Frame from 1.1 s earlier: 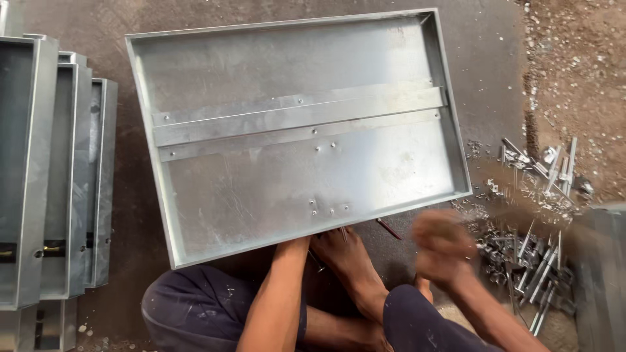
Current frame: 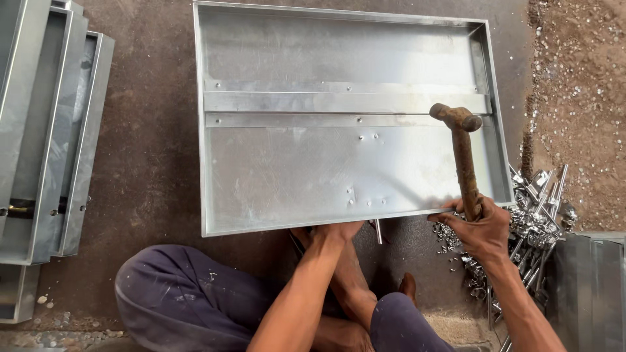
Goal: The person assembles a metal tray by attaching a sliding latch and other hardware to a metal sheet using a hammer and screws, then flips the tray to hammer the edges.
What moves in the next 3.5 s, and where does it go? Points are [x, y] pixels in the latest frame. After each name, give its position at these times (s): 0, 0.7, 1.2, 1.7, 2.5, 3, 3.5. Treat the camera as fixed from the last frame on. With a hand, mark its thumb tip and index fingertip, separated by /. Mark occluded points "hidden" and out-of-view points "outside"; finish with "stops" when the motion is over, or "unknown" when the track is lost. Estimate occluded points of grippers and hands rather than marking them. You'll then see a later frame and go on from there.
galvanized metal tray with latch: [350, 119] [347, 116] [351, 117] [358, 128] hidden outside outside
wooden-handled hammer: [464, 154] [428, 149] [418, 169] [432, 258] outside outside hidden
left hand: [355, 196]/[331, 174] [337, 215]/[376, 167] [338, 214]/[377, 164] [337, 214]/[368, 171] unknown
right hand: [441, 209]/[452, 208] [419, 216]/[411, 233] [427, 219]/[418, 241] [440, 288]/[438, 289] [462, 178]/[474, 164] unknown

